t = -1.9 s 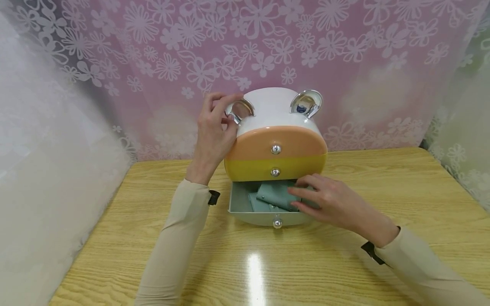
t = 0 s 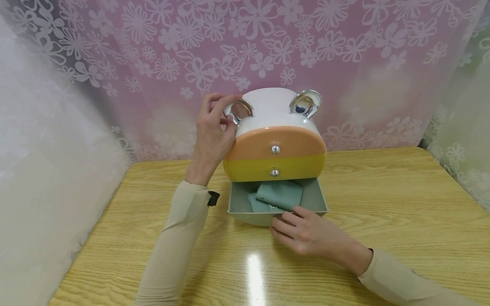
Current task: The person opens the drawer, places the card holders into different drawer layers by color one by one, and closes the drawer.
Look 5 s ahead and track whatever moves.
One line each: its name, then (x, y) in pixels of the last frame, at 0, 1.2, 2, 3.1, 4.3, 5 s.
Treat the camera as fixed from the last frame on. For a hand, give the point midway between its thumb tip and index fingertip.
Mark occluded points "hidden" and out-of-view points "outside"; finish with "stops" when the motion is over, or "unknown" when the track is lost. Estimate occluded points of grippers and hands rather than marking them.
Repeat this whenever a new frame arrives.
green drawer with silver knob: (277, 212) (278, 207) (277, 204) (276, 198) stops
right hand: (280, 228) (282, 217) (283, 213) (282, 206) stops

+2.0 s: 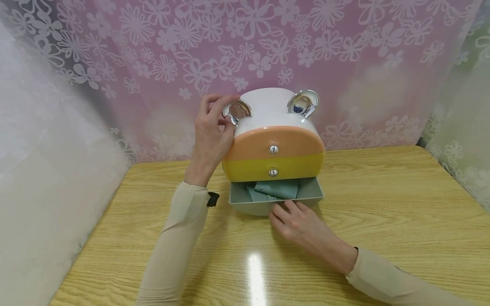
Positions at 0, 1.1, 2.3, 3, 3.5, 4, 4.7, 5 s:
green drawer with silver knob: (276, 203) (275, 198) (275, 195) (275, 195) (275, 195) (274, 193) stops
right hand: (281, 212) (280, 205) (280, 204) (281, 202) (281, 201) (280, 196) stops

